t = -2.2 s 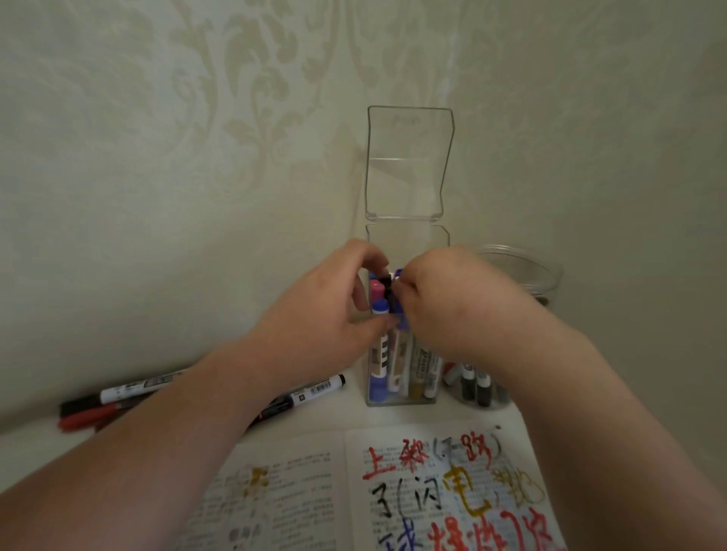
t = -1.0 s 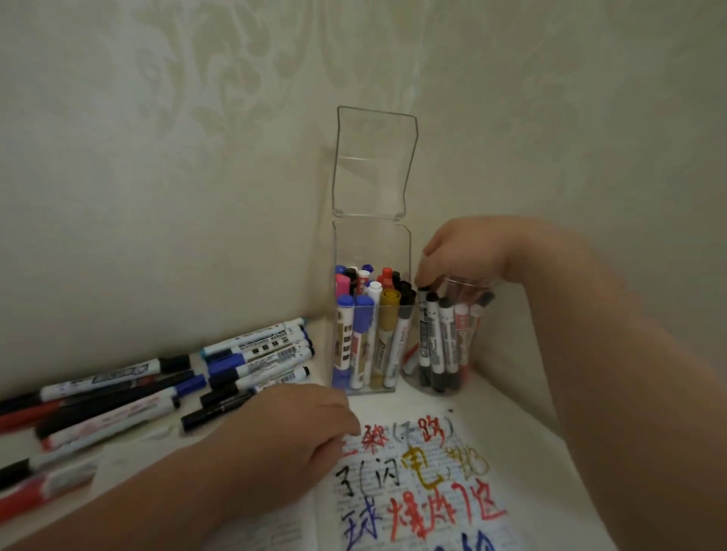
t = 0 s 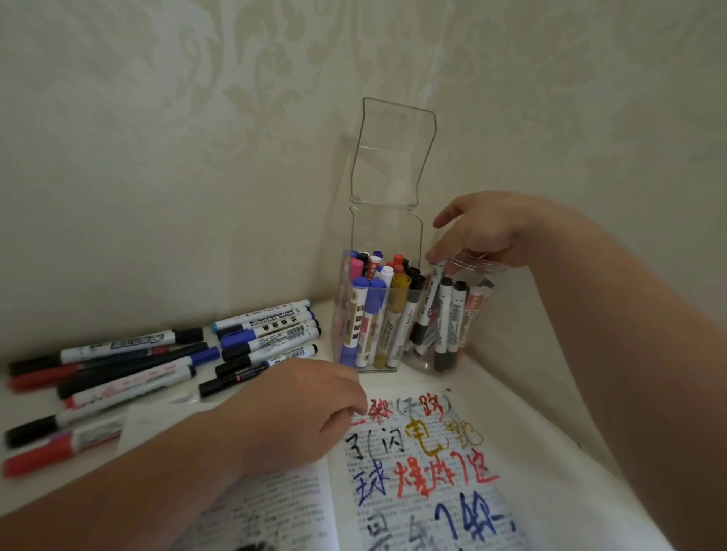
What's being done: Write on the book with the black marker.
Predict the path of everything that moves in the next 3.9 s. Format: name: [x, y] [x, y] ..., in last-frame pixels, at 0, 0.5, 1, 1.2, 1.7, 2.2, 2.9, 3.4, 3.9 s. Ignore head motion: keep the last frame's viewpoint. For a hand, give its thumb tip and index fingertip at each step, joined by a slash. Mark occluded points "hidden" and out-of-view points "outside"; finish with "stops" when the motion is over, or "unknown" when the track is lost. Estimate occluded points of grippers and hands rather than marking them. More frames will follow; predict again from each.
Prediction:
black whiteboard marker: [428, 302] [504, 186] [373, 354] [382, 358] [471, 334] [481, 544] [475, 534] [478, 526] [482, 541]
left hand: [356, 400]/[375, 411] [365, 381]/[376, 364] [373, 370]/[378, 363] [380, 377]/[393, 362] [376, 410]/[385, 380] [357, 446]/[382, 446] [372, 477]/[394, 461] [375, 478]/[388, 464] [376, 478]/[388, 462]
right hand: [428, 263]/[432, 232] [532, 135]/[544, 114] [405, 329]/[424, 306] [372, 370]/[379, 354] [452, 323]/[464, 341] outside outside outside outside

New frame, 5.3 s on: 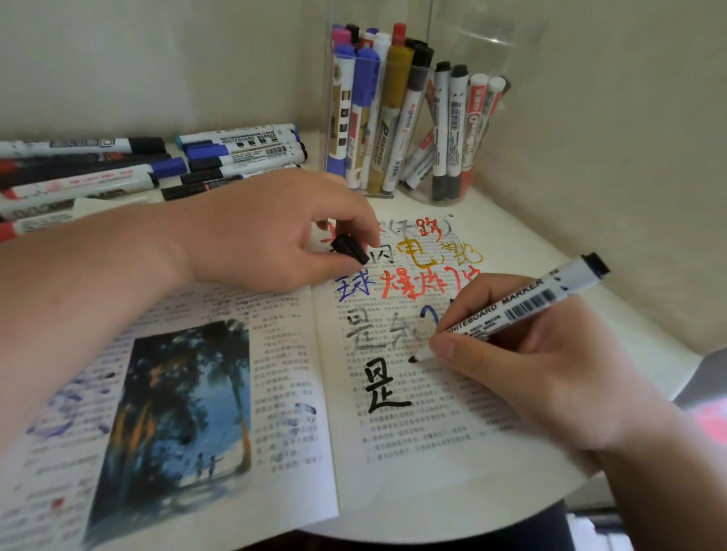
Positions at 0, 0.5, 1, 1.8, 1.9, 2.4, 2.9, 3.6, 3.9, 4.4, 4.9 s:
black whiteboard marker: [511, 309] [524, 323] [555, 293] [444, 141] [423, 150] [371, 183] [377, 151] outside [360, 16] hidden hidden
left hand: [367, 262]/[382, 242] [370, 242]/[403, 225] [367, 268]/[373, 249] [354, 206]/[357, 166] [368, 222]/[375, 168] [374, 251]/[392, 142] [375, 215]/[372, 196] [362, 181]/[374, 90] [360, 185]/[376, 101] [344, 154]/[372, 115] [337, 156]/[380, 143]
right hand: [438, 346]/[444, 335] [452, 360]/[466, 358] [468, 335]/[479, 320] [387, 169]/[398, 163] [376, 172]/[381, 171] [344, 216]/[346, 219] [388, 133]/[406, 60] outside outside outside [437, 33]/[442, 44]

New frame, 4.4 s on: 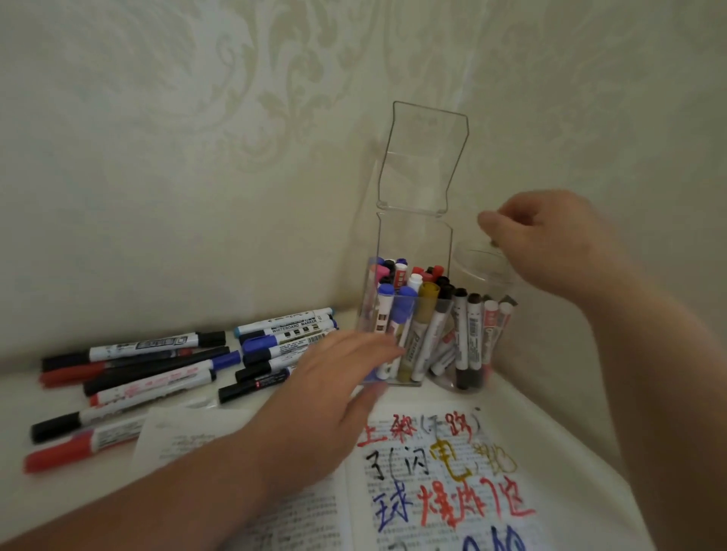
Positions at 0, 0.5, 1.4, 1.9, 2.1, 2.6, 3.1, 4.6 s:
black whiteboard marker: [461, 337] [461, 337] [465, 314] [530, 209] [484, 322] [445, 402] [555, 531] outside
left hand: [386, 378]/[409, 344] [380, 379]/[419, 376] [375, 389]/[418, 377] [396, 398]/[419, 367] [415, 400]/[406, 327] [415, 420]/[419, 413] [390, 426]/[425, 399] [398, 495]/[424, 476]
right hand: [481, 211]/[485, 234] [456, 274]/[460, 281] [449, 267]/[456, 223] [560, 169]/[560, 149] [517, 273]/[551, 245] [415, 401]/[415, 398] outside/[506, 547] outside

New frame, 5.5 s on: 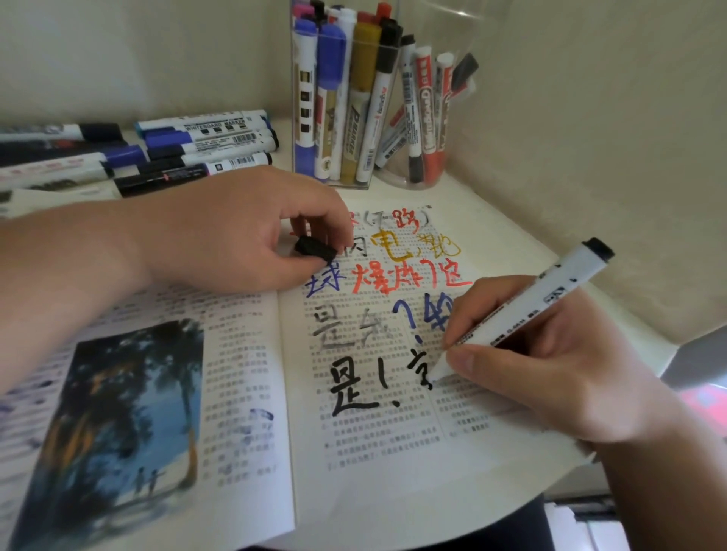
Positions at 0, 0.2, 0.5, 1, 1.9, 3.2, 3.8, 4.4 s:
black whiteboard marker: [523, 310] [526, 305] [529, 299] [532, 313] [535, 250] [362, 166] [360, 172] outside
left hand: [327, 267]/[355, 250] [333, 265]/[364, 246] [335, 264]/[356, 244] [347, 237]/[361, 224] [344, 248]/[367, 237] [354, 249]/[338, 221] [358, 239]/[349, 223] [330, 155]/[330, 108]
right hand: [452, 351]/[457, 349] [460, 345]/[465, 344] [460, 333]/[468, 339] [462, 348]/[467, 347] [452, 298]/[462, 293] [323, 202]/[317, 195] [325, 164]/[317, 162] outside

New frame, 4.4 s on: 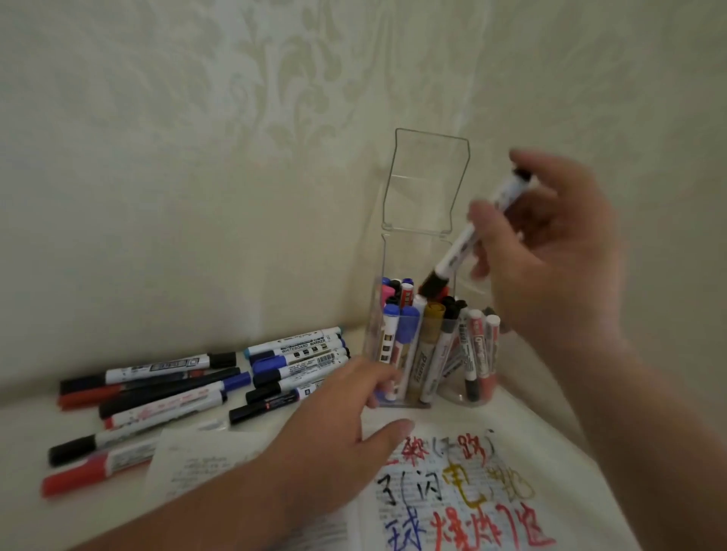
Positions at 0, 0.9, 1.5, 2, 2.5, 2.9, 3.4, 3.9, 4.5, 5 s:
black whiteboard marker: [468, 354] [468, 354] [479, 335] [499, 287] [429, 410] [455, 418] [561, 424] outside outside outside
left hand: [415, 417]/[412, 373] [415, 428]/[425, 371] [420, 438]/[429, 384] [426, 417]/[431, 399] [424, 441]/[436, 426] [441, 451]/[470, 423] [395, 469]/[437, 430] outside/[496, 532] [497, 545]/[520, 526] [498, 548]/[520, 529]
right hand: [477, 206]/[510, 159] [438, 268]/[462, 294] [432, 278]/[462, 287] [534, 235]/[561, 212] [457, 390]/[468, 363] [430, 421]/[422, 402] [540, 409]/[532, 427] outside outside outside

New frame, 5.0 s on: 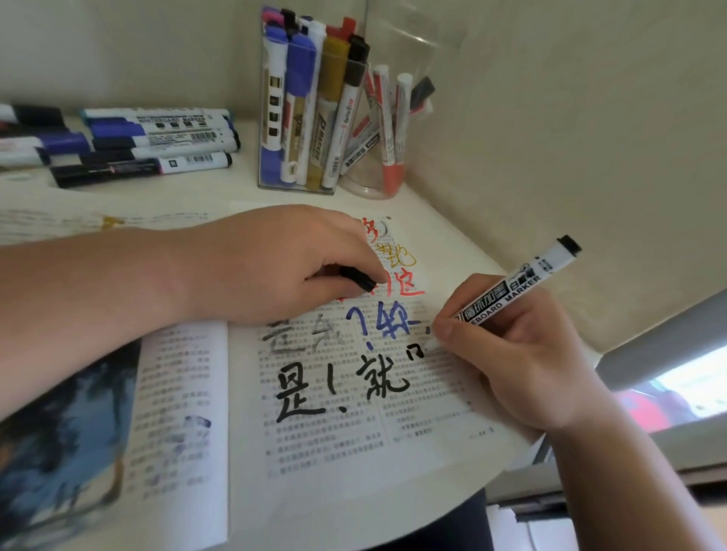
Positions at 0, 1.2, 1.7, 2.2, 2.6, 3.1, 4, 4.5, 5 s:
black whiteboard marker: [502, 294] [512, 308] [520, 302] [383, 89] [354, 150] [334, 170] [330, 175] [334, 32] outside
left hand: [366, 287]/[392, 276] [375, 280]/[387, 259] [364, 277]/[383, 233] [316, 238]/[314, 228] [319, 242]/[311, 231] [327, 228]/[314, 233] [331, 237]/[323, 226] [320, 160]/[314, 155] [294, 153]/[290, 81]
right hand: [440, 321]/[444, 329] [441, 337]/[448, 343] [461, 344]/[471, 348] [337, 147]/[337, 148] [312, 180]/[305, 164] [299, 205]/[293, 187] [303, 175]/[305, 183] [317, 68]/outside outside

